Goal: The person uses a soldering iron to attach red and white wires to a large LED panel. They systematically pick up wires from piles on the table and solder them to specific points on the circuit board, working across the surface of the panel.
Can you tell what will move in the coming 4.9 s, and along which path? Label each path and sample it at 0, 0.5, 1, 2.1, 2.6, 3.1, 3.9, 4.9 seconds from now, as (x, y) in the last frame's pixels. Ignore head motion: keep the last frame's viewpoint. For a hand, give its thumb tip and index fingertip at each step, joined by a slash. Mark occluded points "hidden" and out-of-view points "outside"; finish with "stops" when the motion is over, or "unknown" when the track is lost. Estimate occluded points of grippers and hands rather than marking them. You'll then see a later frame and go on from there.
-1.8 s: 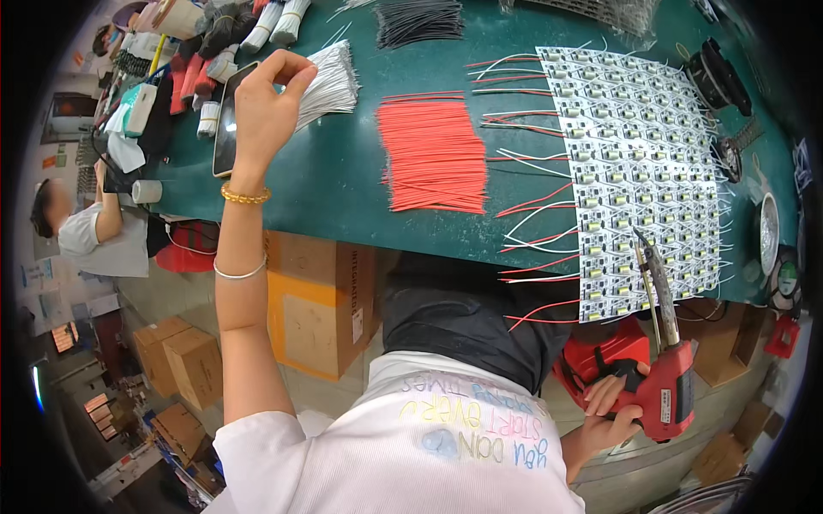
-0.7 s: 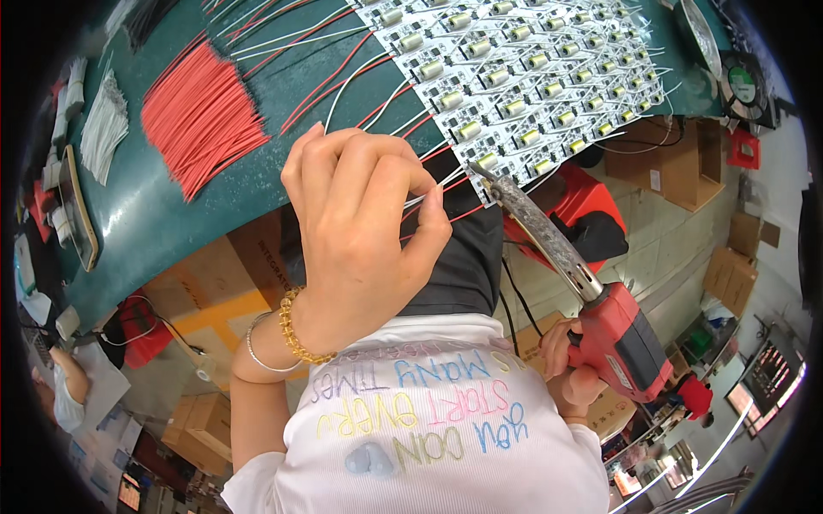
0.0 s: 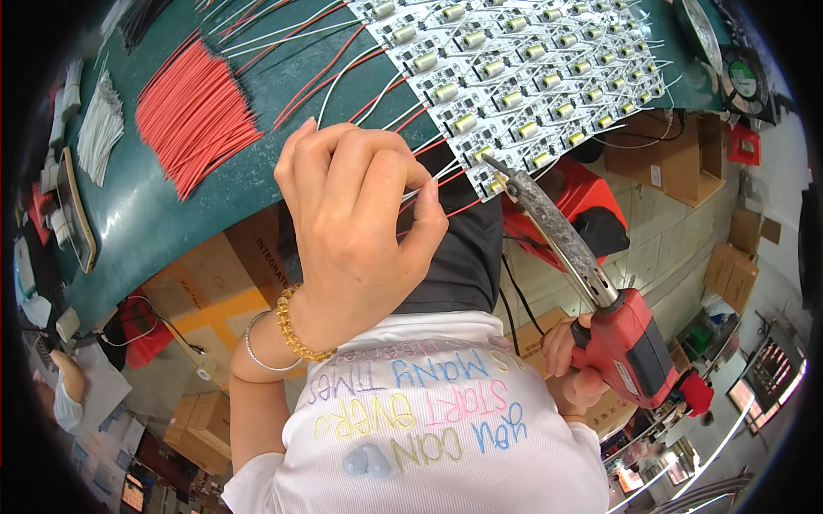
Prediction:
red soldering gun: (611, 308) (607, 322) (605, 331) (679, 158) hidden hidden outside outside
few white wires: (417, 191) (441, 213) hidden (407, 215) stops
left hand: (412, 183)/(413, 181) (425, 215)/(426, 211) unknown
right hand: (569, 382)/(576, 312) (589, 405)/(572, 344) (587, 405)/(563, 376) (649, 252)/(661, 190) unknown

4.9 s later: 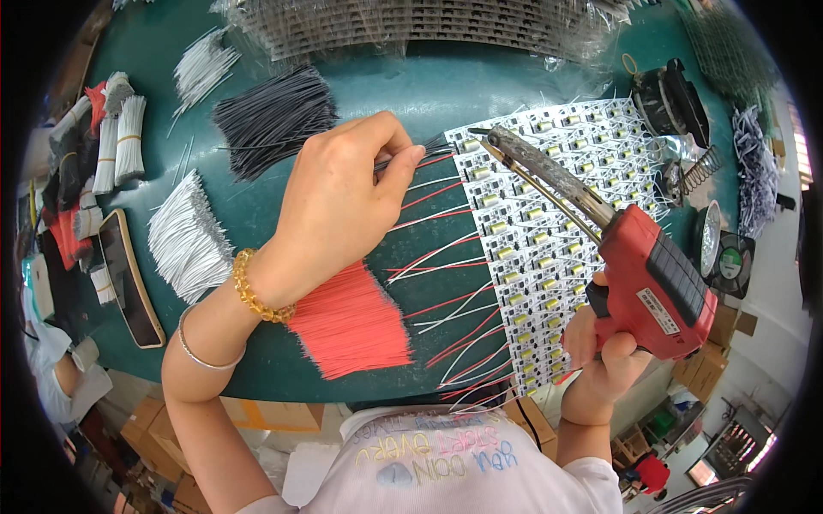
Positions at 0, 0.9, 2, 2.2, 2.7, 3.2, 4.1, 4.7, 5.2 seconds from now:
red soldering gun: (617, 229) (619, 255) (621, 280) (630, 289) (608, 302) (598, 296) (624, 314) (603, 321) (610, 326)
bunch of black wires: (405, 154) (402, 175) (412, 176) (370, 189) (417, 214) (417, 216) (343, 217) (428, 237) (429, 238)
left hand: (413, 152)/(404, 145) (414, 175)/(394, 182) (418, 178)/(398, 179) (352, 190)/(333, 191) (429, 209)/(413, 213) (429, 212)/(414, 214) (404, 214)/(394, 215) (442, 232)/(427, 238) (442, 233)/(428, 239)
right hand: (615, 348)/(612, 275) (621, 371)/(610, 293) (602, 387)/(597, 312) (626, 397)/(612, 307) (598, 396)/(598, 330) (598, 398)/(595, 326) (607, 407)/(604, 337) (597, 417)/(592, 345) (599, 416)/(595, 345)

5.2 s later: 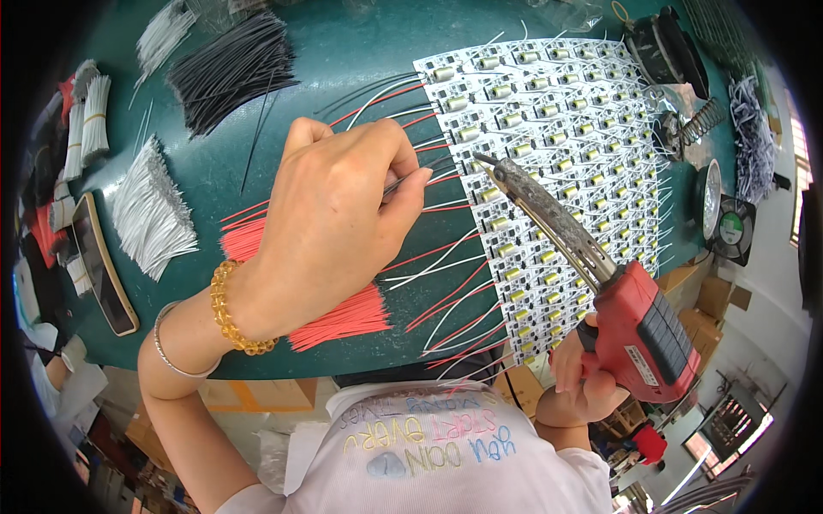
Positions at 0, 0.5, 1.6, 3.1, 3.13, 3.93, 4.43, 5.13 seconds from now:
red soldering gun: (613, 284) (622, 299) (597, 302) (596, 329) (596, 329) (613, 327) (583, 334) (590, 345)
bunch of black wires: (401, 182) (433, 176) (434, 192) (451, 217) (452, 218) (453, 216) (432, 252) (431, 251)
left hand: (416, 177)/(399, 183) (416, 175)/(412, 174) (428, 193)/(417, 195) (447, 221)/(430, 233) (447, 221)/(430, 233) (442, 215)/(436, 223) (441, 249)/(426, 258) (441, 248)/(427, 254)
right hand: (606, 387)/(597, 307) (602, 395)/(604, 323) (588, 399)/(585, 320) (578, 413)/(584, 339) (578, 413)/(583, 339) (575, 411)/(584, 346) (548, 387)/(556, 360) (573, 422)/(572, 352)

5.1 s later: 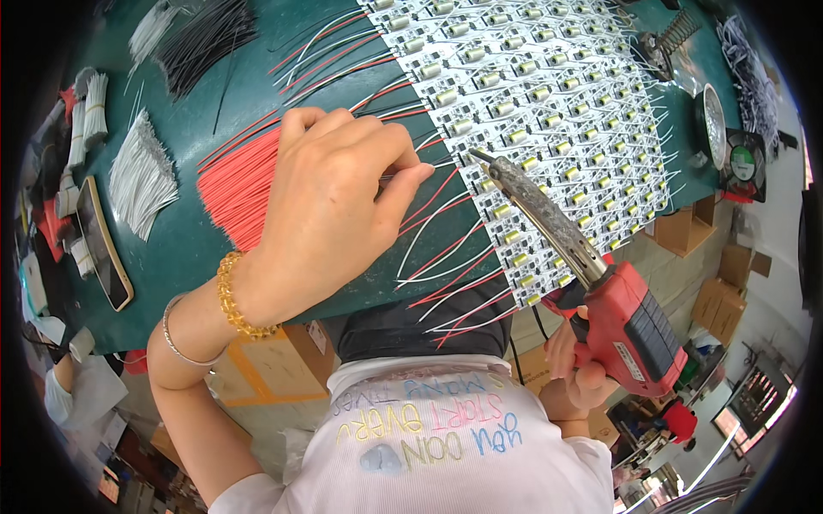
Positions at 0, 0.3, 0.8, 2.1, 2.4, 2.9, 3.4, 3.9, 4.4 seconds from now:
red soldering gun: (603, 283) (611, 301) (586, 300) (629, 286) (632, 291) (632, 323) (605, 325) (620, 334) (619, 335)
bunch of black wires: (400, 175) (415, 196) (430, 201) hidden hidden hidden hidden hidden hidden
bunch of black wires: hidden hidden hidden (224, 28) (197, 22) (453, 241) (438, 232) stops
left hand: (412, 171)/(395, 176) (411, 188)/(407, 181) (418, 204)/(415, 195) (213, 42)/(210, 36) (188, 26)/(186, 21) (427, 248)/(433, 249) (435, 229)/(429, 238) stops
right hand: (593, 376)/(586, 296) (593, 390)/(587, 307) (594, 394)/(586, 310) (611, 369)/(602, 295) (612, 372)/(606, 298) (606, 401)/(595, 323) (565, 418)/(575, 334) (573, 428)/(573, 345) (591, 430)/(586, 343)

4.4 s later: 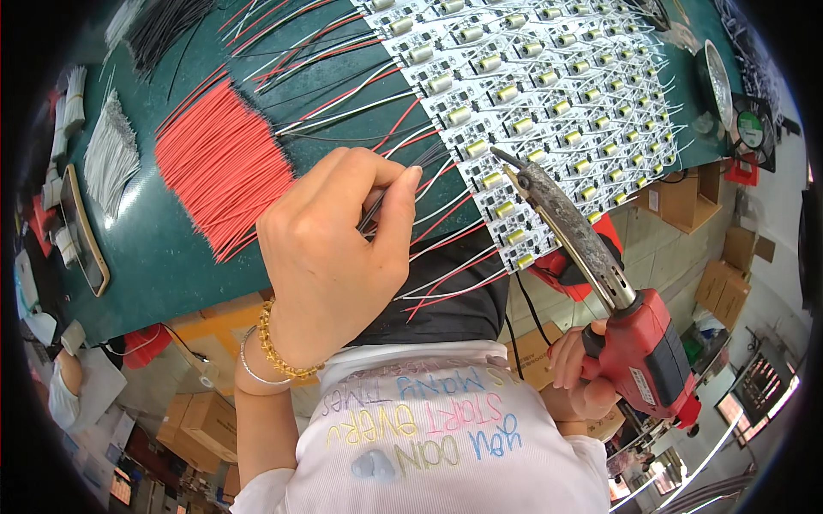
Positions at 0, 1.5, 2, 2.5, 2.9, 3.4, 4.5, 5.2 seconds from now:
red soldering gun: (628, 310) (593, 281) (732, 283) (734, 267) (634, 341) (603, 325) (611, 326) (594, 335)
bunch of black wires: (396, 182) (386, 186) (375, 185) (335, 247) (421, 210) (422, 216) (425, 214) (434, 244)
left hand: (403, 177)/(388, 190) (391, 182)/(376, 195) (385, 177)/(371, 188) (343, 237)/(336, 242) (422, 209)/(416, 222) (419, 206)/(420, 215) (426, 210)/(420, 219) (440, 233)/(435, 245)
right hand: (596, 422)/(590, 319) (562, 373)/(576, 300) (680, 339)/(694, 275) (696, 344)/(694, 262) (601, 417)/(597, 322) (563, 411)/(565, 341) (559, 403)/(563, 344) (550, 409)/(556, 350)

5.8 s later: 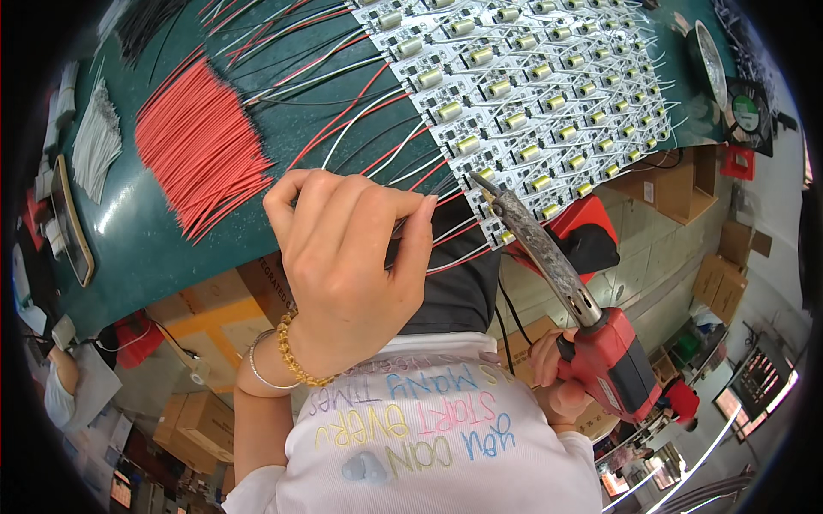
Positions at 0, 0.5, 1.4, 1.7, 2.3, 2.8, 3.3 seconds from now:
red soldering gun: (594, 326) (593, 324) (594, 340) (584, 331) (589, 338) (600, 341) (582, 343)
bunch of black wires: (410, 218) (414, 228) (422, 246) (419, 249) (421, 246) (355, 339) (439, 265)
right hand: (544, 398)/(552, 337) (546, 396)/(555, 334) (552, 403)/(560, 341) (540, 387)/(555, 344) (541, 388)/(547, 358) (548, 396)/(555, 355) (552, 388)/(555, 357)

